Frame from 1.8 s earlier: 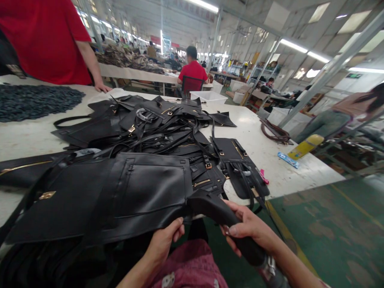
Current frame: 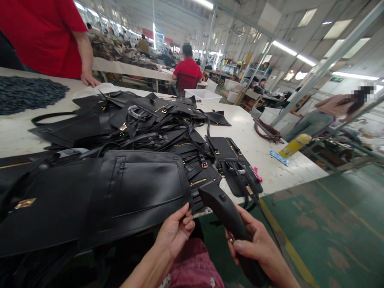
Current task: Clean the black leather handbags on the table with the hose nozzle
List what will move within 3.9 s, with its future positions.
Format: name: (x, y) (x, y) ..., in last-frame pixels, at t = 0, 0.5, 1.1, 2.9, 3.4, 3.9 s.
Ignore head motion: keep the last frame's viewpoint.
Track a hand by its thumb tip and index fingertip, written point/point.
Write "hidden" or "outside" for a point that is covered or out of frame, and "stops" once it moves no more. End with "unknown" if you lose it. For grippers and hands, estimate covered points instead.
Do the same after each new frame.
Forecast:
black hose nozzle: (224, 210) (214, 216) (204, 212) (178, 236) (175, 225) (172, 213)
black leather handbag with gold zipper: (101, 198) (100, 199) (102, 202) (110, 172) (48, 61) (87, 200)
left hand: (188, 206)/(185, 210) (189, 209)/(185, 212) (151, 260)/(155, 256) (106, 172)/(112, 172) outside/(50, 97) (91, 231)/(85, 236)
right hand: (233, 246)/(227, 202) (220, 252)/(216, 209) (205, 246)/(208, 204) outside/(184, 227) unknown

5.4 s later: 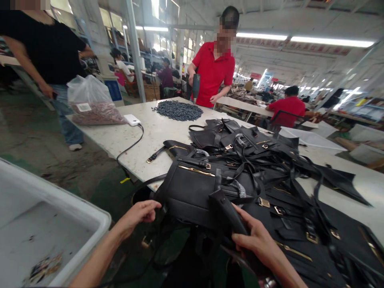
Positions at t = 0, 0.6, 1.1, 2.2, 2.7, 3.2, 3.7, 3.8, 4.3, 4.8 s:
black hose nozzle: (228, 214) (228, 210) (179, 210) (196, 198) (198, 192) (183, 163) (182, 182) (196, 182) (237, 185) (190, 196)
black leather handbag with gold zipper: (207, 190) (205, 188) (208, 192) (194, 211) (191, 210) (187, 214) (199, 205) (198, 211) (199, 215) (201, 223)
left hand: (159, 205)/(163, 205) (167, 202)/(165, 197) (169, 209)/(164, 196) (156, 223)/(160, 205) (175, 188)/(176, 174) (175, 193)/(172, 173) (179, 197)/(174, 177) (178, 194)/(174, 177) (182, 196)/(179, 185) (186, 204)/(181, 190)
right hand: (235, 236)/(231, 204) (235, 235)/(231, 201) (188, 243)/(179, 203) (200, 220)/(197, 187) (204, 215)/(199, 184) (184, 174)/(184, 159) (175, 192)/(182, 169) (190, 194)/(195, 168) (235, 187)/(233, 171) (188, 219)/(187, 185)

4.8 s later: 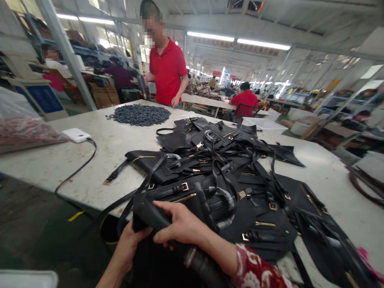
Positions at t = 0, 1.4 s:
black hose nozzle: (155, 218) (216, 198)
black leather handbag with gold zipper: (177, 240) (193, 223)
left hand: (155, 227)/(150, 210) (196, 191)/(203, 182)
right hand: (153, 248)/(150, 206) (218, 209)/(214, 184)

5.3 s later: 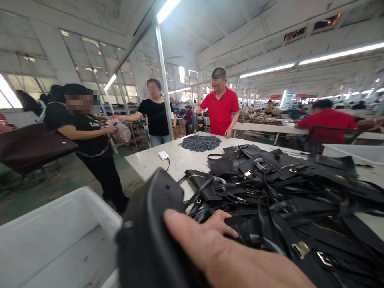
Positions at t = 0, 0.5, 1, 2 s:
black leather handbag with gold zipper: hidden (233, 184) (243, 236) (243, 245)

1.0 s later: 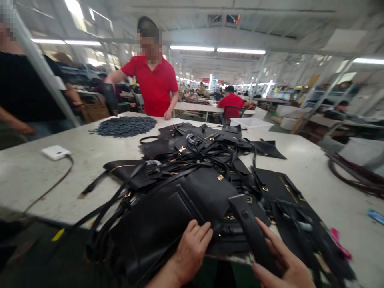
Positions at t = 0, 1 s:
black hose nozzle: (249, 224) (251, 242)
black leather handbag with gold zipper: (171, 212) (172, 220)
left hand: (207, 243)/(215, 235) (194, 250)/(205, 250)
right hand: (258, 263)/(258, 224) (260, 271)/(253, 233)

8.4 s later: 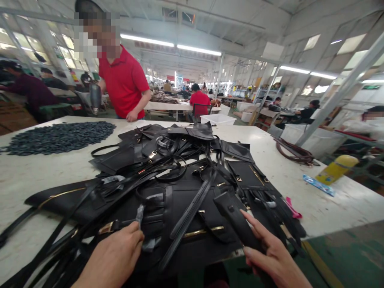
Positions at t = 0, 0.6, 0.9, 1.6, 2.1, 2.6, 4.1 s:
black hose nozzle: (237, 218) (174, 199) (179, 175) (236, 242) (240, 242) (244, 233) (235, 223)
black leather handbag with gold zipper: (162, 220) (151, 225) (151, 225) (151, 225) (151, 225) (151, 225) (156, 223)
left hand: (141, 234)/(144, 243) (164, 234)/(172, 219) (153, 229)/(156, 214) (195, 240)/(204, 229) (192, 252)/(204, 249) (149, 256)/(152, 258) (206, 257)/(218, 244)
right hand: (246, 247)/(242, 211) (170, 204)/(165, 185) (175, 180)/(175, 162) (242, 263)/(231, 225) (246, 256)/(232, 223) (254, 255)/(247, 219) (240, 239)/(234, 211)

